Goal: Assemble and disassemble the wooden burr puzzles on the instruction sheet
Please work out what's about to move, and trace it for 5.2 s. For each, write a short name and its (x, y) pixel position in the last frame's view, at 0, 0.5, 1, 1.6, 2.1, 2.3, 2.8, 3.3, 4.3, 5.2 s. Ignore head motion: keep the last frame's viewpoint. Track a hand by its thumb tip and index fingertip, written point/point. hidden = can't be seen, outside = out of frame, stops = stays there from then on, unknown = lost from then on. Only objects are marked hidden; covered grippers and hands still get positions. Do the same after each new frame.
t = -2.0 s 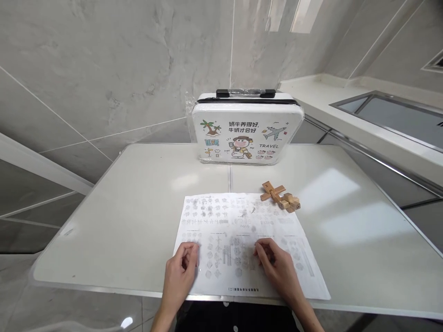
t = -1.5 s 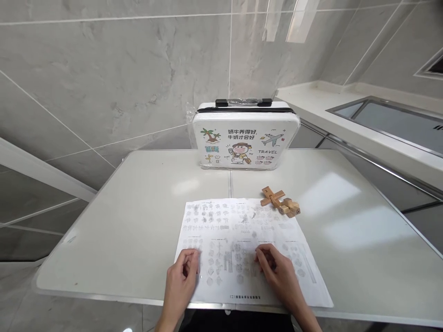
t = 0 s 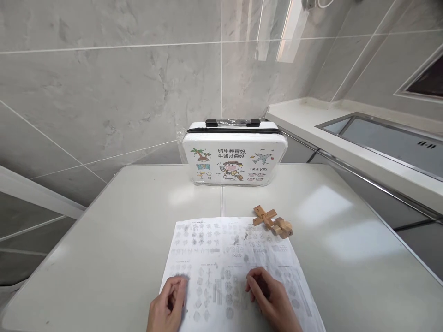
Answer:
light wooden burr puzzle: (282, 228) (282, 228) (285, 232) (233, 289) (234, 296) (232, 291) (229, 284) (206, 270) (232, 281) (226, 273)
light notched wooden stick: hidden hidden hidden hidden hidden hidden hidden (238, 281) hidden (253, 291)
left hand: (187, 284)/(186, 291) (206, 285)/(207, 288) (228, 299)/(230, 305) (241, 313)/(239, 270) (246, 326)/(238, 278) (245, 318)/(237, 273) (240, 306)/(231, 265) (212, 273)/(209, 253) (246, 300)/(235, 264) (229, 288)/(231, 257)
right hand: (249, 276)/(248, 288) (293, 238)/(294, 242) (289, 233)/(292, 240) (244, 299)/(238, 299) (235, 311)/(237, 315) (238, 305)/(233, 300) (239, 291)/(231, 279) (242, 274)/(242, 282) (239, 288)/(232, 288) (255, 274)/(263, 294)

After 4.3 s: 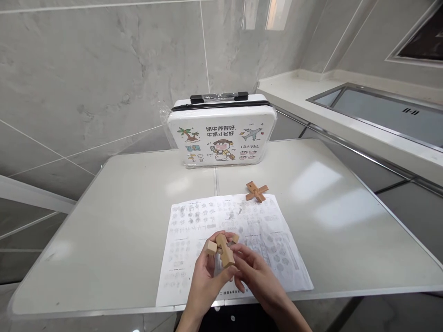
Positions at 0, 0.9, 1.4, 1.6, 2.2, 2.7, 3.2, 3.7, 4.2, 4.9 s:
light wooden burr puzzle: (224, 249) (220, 244) (233, 248) (234, 250) (187, 222) (175, 214) stops
light notched wooden stick: hidden (244, 256) (241, 251) (241, 252) (193, 220) (180, 211) stops
left hand: (236, 262)/(227, 235) (223, 257)/(224, 231) (234, 263)/(238, 233) (241, 270)/(246, 231) (198, 228)/(190, 211) (186, 218)/(174, 206) (223, 254)/(221, 264) (221, 248)/(218, 260) stops
right hand: (231, 254)/(225, 256) (246, 242)/(254, 257) (240, 237)/(242, 241) (244, 240)/(242, 236) (251, 244)/(247, 244) (251, 245)/(247, 247) stops

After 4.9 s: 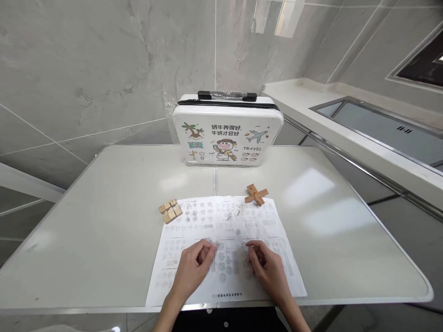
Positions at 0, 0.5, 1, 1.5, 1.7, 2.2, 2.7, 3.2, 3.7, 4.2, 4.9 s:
brown wooden cross puzzle: (256, 196) (256, 196) (256, 196) (252, 200) (242, 220) (227, 278) (227, 279) (229, 265) (223, 263) (222, 264) (218, 262)
left hand: (217, 247)/(213, 260) (216, 248)/(213, 260) (217, 247)/(213, 261) (218, 248)/(214, 261) (214, 248)/(212, 253) outside/(230, 256) outside/(231, 259) (238, 316)/(223, 237) (235, 283)/(217, 229) (237, 276)/(215, 231) (233, 267)/(216, 238)
right hand: (249, 248)/(245, 250) (247, 240)/(243, 244) (260, 203)/(259, 204) (254, 208)/(260, 220) (249, 230)/(253, 244) (235, 281)/(238, 299) (237, 290)/(234, 303) (239, 269)/(237, 286) (232, 272)/(231, 286) (229, 275)/(229, 287) (231, 268)/(230, 244)

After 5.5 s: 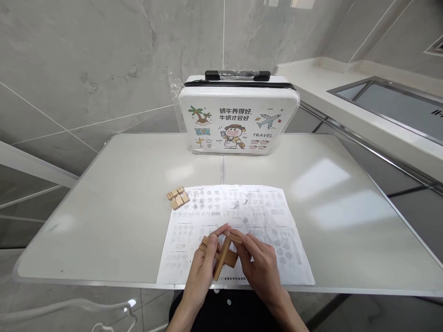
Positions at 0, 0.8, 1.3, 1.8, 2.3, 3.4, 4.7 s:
brown wooden cross puzzle: (221, 254) (200, 257) (195, 260) (179, 252) (181, 249) (172, 243) (184, 247)
brown C-notched wooden slat: hidden (209, 235) (214, 226) (201, 198) (195, 201) stops
brown wooden slat with center slot: (221, 257) (201, 263) (196, 265) (183, 255) (185, 249) (189, 242) (201, 200)
left hand: (216, 233)/(225, 226) (196, 238)/(201, 227) (189, 243)/(196, 230) (180, 243)/(182, 229) (168, 242)/(181, 227) (155, 235)/(175, 224) (177, 231)/(186, 230)
right hand: (238, 241)/(226, 229) (218, 237)/(207, 232) (221, 229)/(215, 231) (204, 194)/(205, 202) (200, 195)/(202, 197) (188, 269)/(184, 224) (190, 245)/(192, 239)

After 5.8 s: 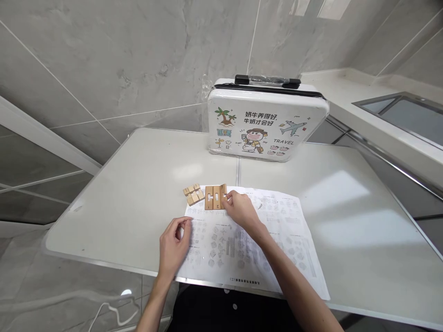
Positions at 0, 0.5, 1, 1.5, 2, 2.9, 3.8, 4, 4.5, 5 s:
right hand: (226, 200)/(225, 203) (228, 203)/(226, 204) (242, 220)/(239, 218) (280, 239)/(276, 248) stops

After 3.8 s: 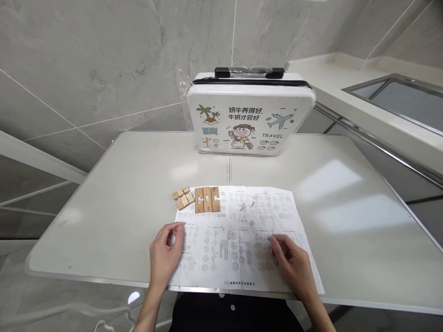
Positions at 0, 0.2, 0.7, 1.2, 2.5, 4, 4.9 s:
light wooden burr puzzle: (183, 197) (183, 197) (183, 197) (183, 197) (184, 197) (250, 237) (233, 243)
light notched wooden stick: (189, 195) (189, 195) (189, 195) (189, 195) (189, 195) (258, 237) (260, 239)
left hand: (182, 228)/(184, 227) (183, 228)/(184, 227) (183, 227)/(184, 226) (182, 228)/(184, 227) (191, 204)/(184, 186) (258, 259)/(254, 218) (244, 261)/(238, 228)
right hand: (272, 240)/(269, 247) (271, 240)/(269, 248) (272, 240)/(269, 248) (273, 240)/(271, 247) (273, 241)/(271, 248) (274, 240)/(271, 245) (264, 251)/(258, 225)

